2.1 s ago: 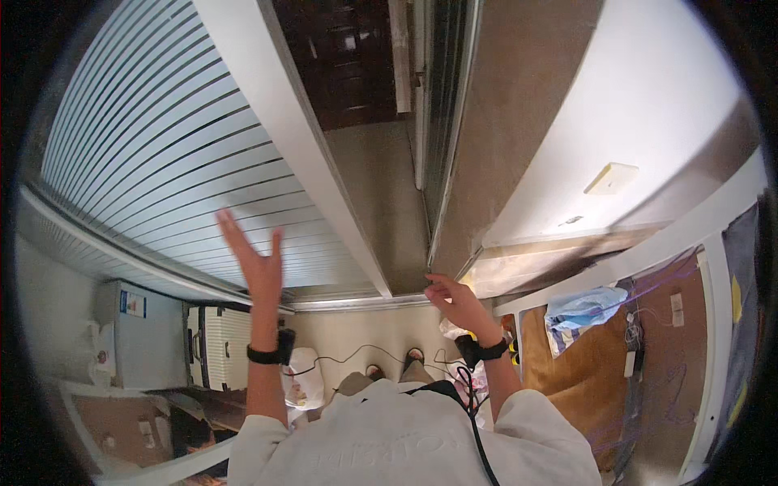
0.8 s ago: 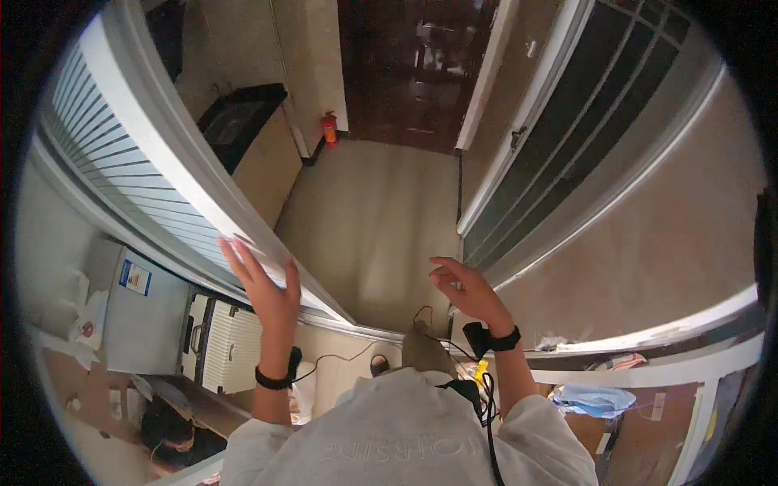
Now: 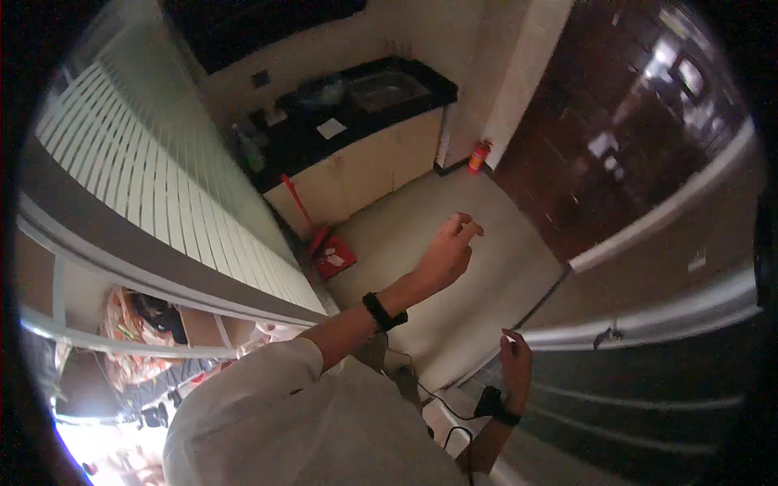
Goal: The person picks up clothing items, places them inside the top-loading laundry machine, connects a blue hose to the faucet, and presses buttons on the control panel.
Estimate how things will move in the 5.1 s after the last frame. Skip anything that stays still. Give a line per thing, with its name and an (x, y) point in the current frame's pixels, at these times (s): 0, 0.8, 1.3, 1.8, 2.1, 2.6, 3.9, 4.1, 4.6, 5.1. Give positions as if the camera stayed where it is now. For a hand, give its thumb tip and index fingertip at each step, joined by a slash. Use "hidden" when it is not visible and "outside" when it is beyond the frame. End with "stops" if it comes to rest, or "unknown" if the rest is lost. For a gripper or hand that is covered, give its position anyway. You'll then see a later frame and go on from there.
green detergent pouch: (252, 151) (252, 151) (252, 151) (248, 165) (253, 124) (357, 147) (357, 392) (332, 421) (306, 448) (295, 477)
left hand: (461, 246)/(478, 230) (333, 124)/(326, 115) (248, 151)/(237, 162) (241, 165)/(235, 172) (244, 126)/(240, 128) (338, 151)/(332, 153) (370, 417)/(369, 418) (343, 442)/(346, 445) (308, 459)/(313, 459) (288, 481)/(297, 481)
right hand: (501, 336)/(501, 329) (466, 154)/(466, 156) (431, 106)/(433, 109) (398, 93)/(404, 99) (375, 80)/(376, 86) (347, 118)/(338, 122) (336, 367)/(329, 369) (312, 371)/(297, 375) (257, 341)/(242, 324) (250, 321)/(246, 289)

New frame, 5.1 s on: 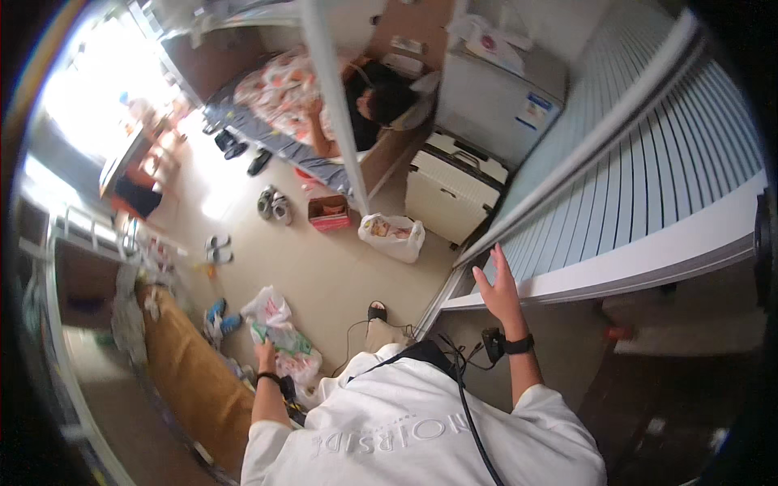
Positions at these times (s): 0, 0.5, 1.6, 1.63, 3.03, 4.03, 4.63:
striped frosted glass sliding door: (632, 213) (608, 253) (580, 271) (579, 274) (534, 348) (518, 383) (509, 403)
green detergent pouch: (275, 337) (238, 300) (230, 249) (230, 250) (251, 221) (275, 212) (271, 213)
left hand: (266, 332)/(271, 340) (224, 297)/(227, 301) (220, 237)/(223, 240) (220, 237)/(223, 241) (251, 203)/(253, 209) (282, 189)/(284, 194) (282, 196)/(284, 201)
right hand: (476, 268)/(498, 243) (506, 243)/(536, 250) (547, 291)/(548, 280) (546, 296)/(548, 285) (482, 433)/(477, 413) (440, 483)/(426, 469) outside/(413, 483)

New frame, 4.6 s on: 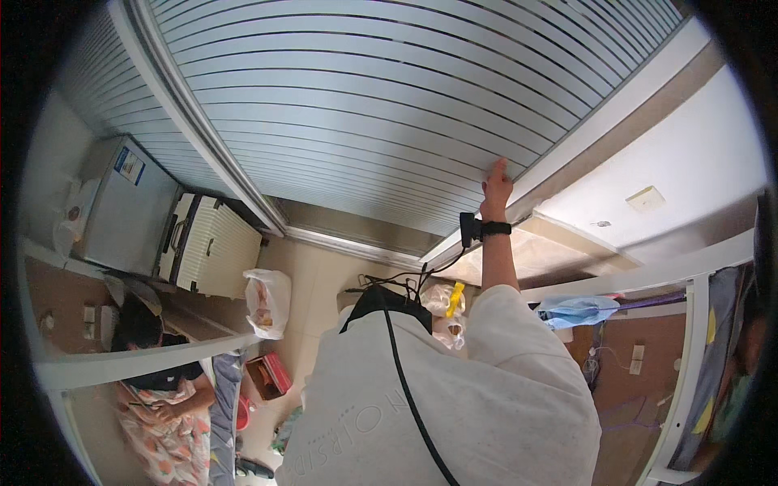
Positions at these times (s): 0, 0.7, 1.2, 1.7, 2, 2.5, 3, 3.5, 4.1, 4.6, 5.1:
striped frosted glass sliding door: (383, 115) (355, 101) (355, 101) hidden hidden hidden hidden hidden hidden hidden hidden
green detergent pouch: (287, 431) (314, 439) (340, 443) (367, 459) outside outside outside outside outside outside hidden
left hand: (264, 424)/(269, 421) (311, 448)/(314, 444) (347, 451)/(351, 447) (374, 470)/(378, 466) outside outside outside outside outside outside unknown
right hand: (501, 154)/(493, 174) (472, 150)/(479, 142) (292, 176)/(297, 182) (216, 370)/(227, 355) outside/(286, 476) outside outside outside unknown

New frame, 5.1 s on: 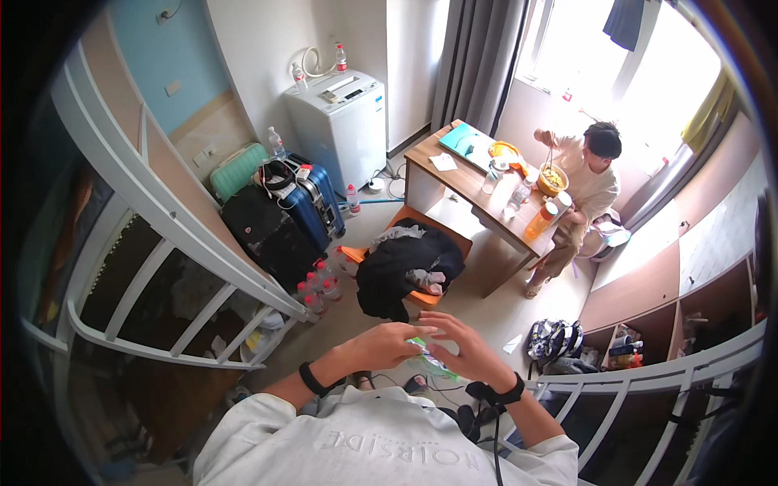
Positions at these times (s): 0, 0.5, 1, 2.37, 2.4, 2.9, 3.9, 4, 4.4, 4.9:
green detergent pouch: (433, 360) (431, 355) (428, 350) (402, 314) (405, 315) (436, 337) (487, 349) (487, 351) (480, 341) (454, 280)
orange chair: (408, 260) (408, 260) (408, 260) (408, 260) (408, 260) (408, 260) (409, 264) (416, 263) (439, 246) (437, 247)
left hand: (411, 354)/(423, 350) (402, 339)/(418, 329) (413, 329)/(430, 323) (382, 303)/(387, 300) (385, 304)/(390, 301) (414, 321)/(419, 312) (367, 268)/(369, 269) (375, 268)/(377, 268) (409, 245)/(410, 246) (411, 221)/(412, 212)
right hand: (428, 345)/(420, 321) (380, 329)/(368, 306) (414, 317)/(405, 294) (463, 320)/(468, 292) (459, 322)/(462, 295) (461, 344)/(464, 337) (498, 358)/(508, 360) (498, 360)/(508, 364) (490, 347)/(499, 352) (468, 290)/(474, 288)

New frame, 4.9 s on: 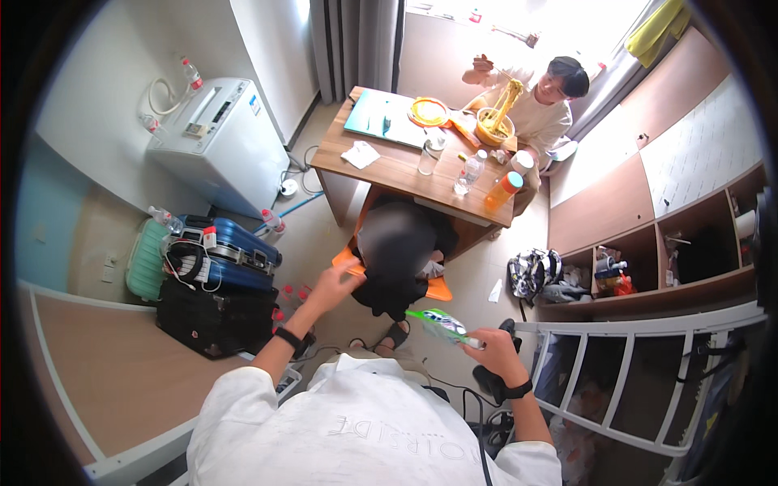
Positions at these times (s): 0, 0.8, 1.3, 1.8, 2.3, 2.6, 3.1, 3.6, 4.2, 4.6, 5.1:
green detergent pouch: (442, 326) (304, 195) (319, 133) (335, 130) stops
left hand: (362, 275)/(356, 256) (293, 187)/(292, 187) (317, 120)/(312, 123) (333, 119)/(327, 121) (299, 204)/(302, 199) (343, 292)/(338, 278) (373, 364)/(368, 357) (364, 441)/(358, 434) (391, 390)/(388, 381) (347, 371)/(344, 360) (309, 380)/(306, 372)
right hand: (467, 342)/(472, 334) (460, 246)/(455, 244) (478, 313)/(475, 310) (474, 332)/(478, 324) (456, 290)/(450, 286) (418, 299)/(402, 287) (355, 364)/(326, 344) outside/(323, 473) (383, 398)/(352, 397) (393, 290)/(385, 262) (388, 296)/(383, 258)

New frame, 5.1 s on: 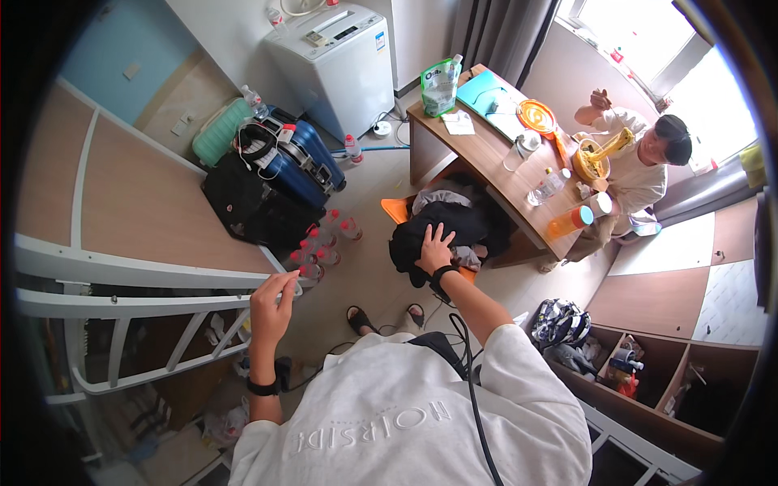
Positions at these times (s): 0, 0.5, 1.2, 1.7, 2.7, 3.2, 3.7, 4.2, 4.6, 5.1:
left hand: (293, 277)/(296, 270) (284, 279)/(288, 272) (265, 264)/(267, 257) (242, 172)/(251, 165) (335, 315)/(344, 272) (351, 318)/(358, 286) (270, 229)/(259, 210) (308, 197)/(299, 173) (275, 224)/(271, 208) (229, 261)/(226, 259)
right hand: (417, 260)/(431, 224) (437, 251)/(434, 222) (425, 250)/(431, 219) (244, 310)/(233, 284) (280, 295)/(264, 277) (256, 312)/(237, 305) (280, 298)/(265, 272) (261, 337)/(253, 319) (311, 277)/(303, 260) (395, 184)/(394, 188)

